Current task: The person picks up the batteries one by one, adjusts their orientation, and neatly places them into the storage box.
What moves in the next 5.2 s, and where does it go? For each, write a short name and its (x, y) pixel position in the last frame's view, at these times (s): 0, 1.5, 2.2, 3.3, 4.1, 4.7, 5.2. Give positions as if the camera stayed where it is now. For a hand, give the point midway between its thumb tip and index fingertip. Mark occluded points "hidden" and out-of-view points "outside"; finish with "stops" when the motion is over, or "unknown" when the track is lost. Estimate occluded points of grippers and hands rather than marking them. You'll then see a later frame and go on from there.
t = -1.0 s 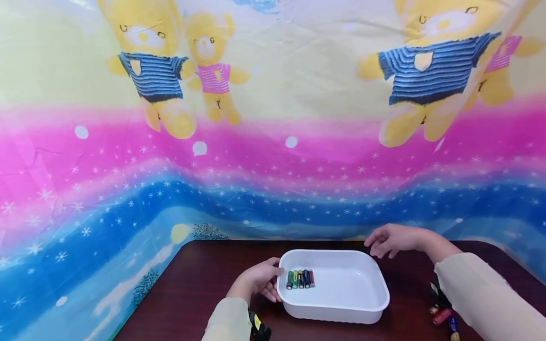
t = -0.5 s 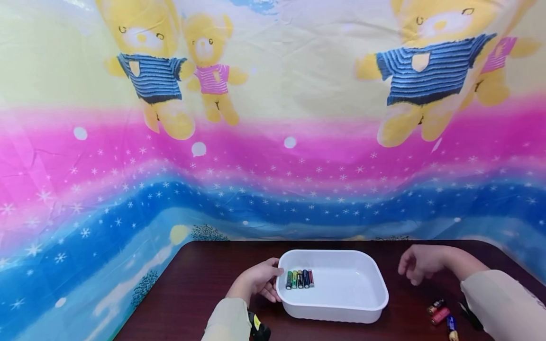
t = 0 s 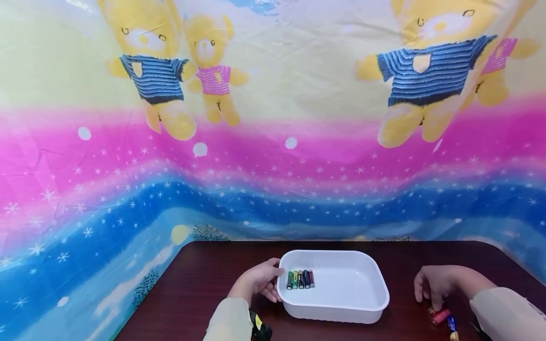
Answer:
black and gold battery: (433, 309) (418, 285) (405, 283) (410, 272) (403, 253) (391, 250) (372, 247)
right hand: (434, 306) (418, 291) (408, 292) (414, 277) (407, 257) (393, 251) (374, 250)

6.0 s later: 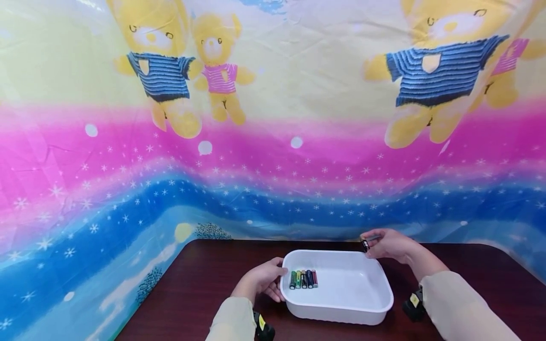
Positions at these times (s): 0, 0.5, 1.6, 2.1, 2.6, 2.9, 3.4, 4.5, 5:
black and gold battery: (365, 245) (359, 242) (345, 238) (343, 239) (337, 245) (333, 245) (328, 262) (322, 278) (319, 279)
right hand: (367, 248) (361, 245) (348, 239) (345, 240) (340, 245) (336, 248) (331, 263) (323, 280) (322, 279)

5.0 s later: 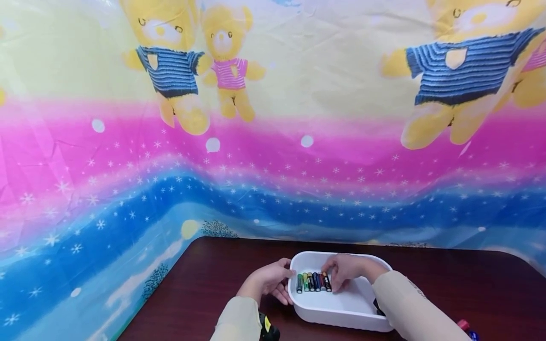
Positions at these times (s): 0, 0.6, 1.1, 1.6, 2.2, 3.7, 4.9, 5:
red battery: (462, 326) (462, 326) (462, 326) (462, 326) (462, 326) (432, 289) (411, 258) (409, 257)
right hand: (330, 283) (337, 282) (353, 267) (420, 271) (465, 328) (433, 295) (410, 260) (408, 258)

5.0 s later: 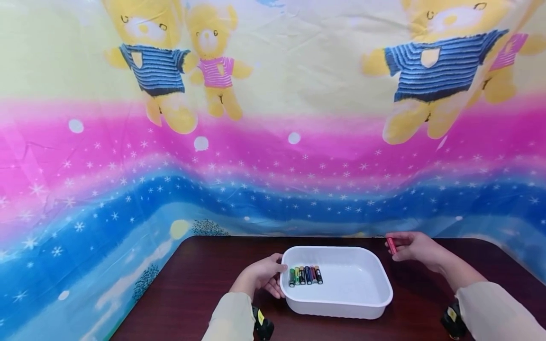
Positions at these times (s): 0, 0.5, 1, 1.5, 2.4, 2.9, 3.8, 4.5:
red battery: (392, 246) (380, 236) (369, 230) (355, 224) (338, 230) (330, 244) (327, 263) (325, 271)
right hand: (391, 248) (381, 238) (368, 230) (356, 225) (339, 230) (333, 245) (330, 267) (326, 274)

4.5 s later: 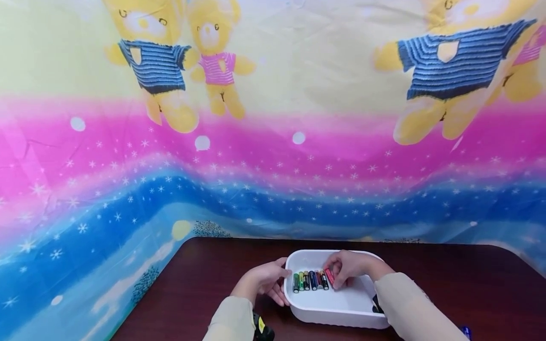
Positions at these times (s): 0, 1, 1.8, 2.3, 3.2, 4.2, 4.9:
blue and gold battery: (467, 333) (467, 333) (467, 333) (467, 333) outside (445, 305) (442, 297)
right hand: (332, 280) (332, 281) (348, 265) (397, 270) outside (445, 306) (447, 302)

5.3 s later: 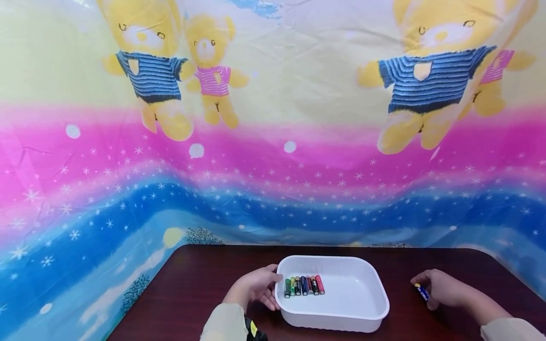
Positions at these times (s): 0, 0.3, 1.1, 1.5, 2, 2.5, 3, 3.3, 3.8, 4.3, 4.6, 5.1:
blue and gold battery: (422, 292) (422, 289) (420, 277) (418, 273) (411, 268) (403, 264) (395, 260) (390, 257) (382, 254) (371, 253) (364, 253) (356, 252)
right hand: (427, 296) (427, 293) (424, 281) (422, 278) (415, 271) (407, 268) (397, 265) (393, 263) (383, 259) (373, 258) (366, 258) (357, 257)

